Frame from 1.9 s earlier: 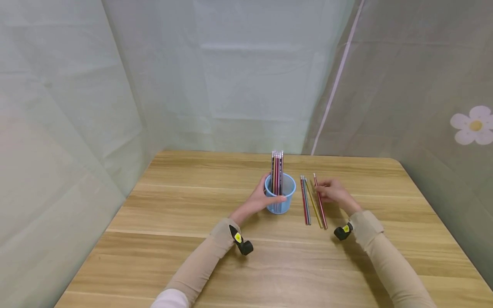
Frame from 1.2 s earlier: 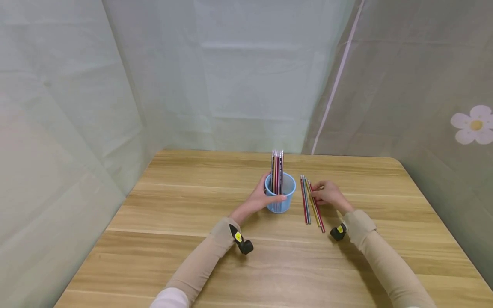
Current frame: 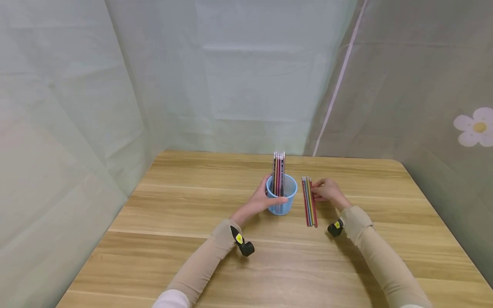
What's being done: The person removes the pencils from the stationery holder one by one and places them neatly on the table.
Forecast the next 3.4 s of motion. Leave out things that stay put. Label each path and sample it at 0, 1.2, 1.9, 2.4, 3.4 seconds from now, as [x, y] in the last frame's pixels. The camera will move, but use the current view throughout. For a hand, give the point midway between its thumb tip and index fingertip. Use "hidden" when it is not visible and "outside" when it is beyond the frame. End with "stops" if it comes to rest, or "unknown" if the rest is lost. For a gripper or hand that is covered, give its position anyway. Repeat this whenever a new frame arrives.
right hand: [305, 190] [285, 166] [277, 168] [275, 170] [281, 167]

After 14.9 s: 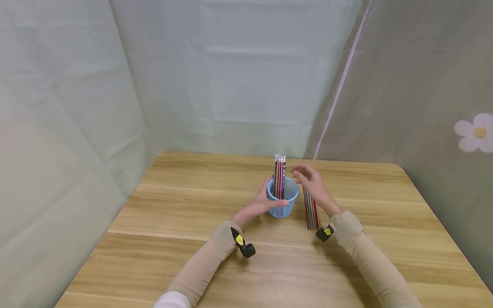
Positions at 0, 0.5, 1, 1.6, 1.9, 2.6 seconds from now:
right hand: [286, 169] [282, 169] [279, 169] [275, 172] [275, 173] [280, 171]

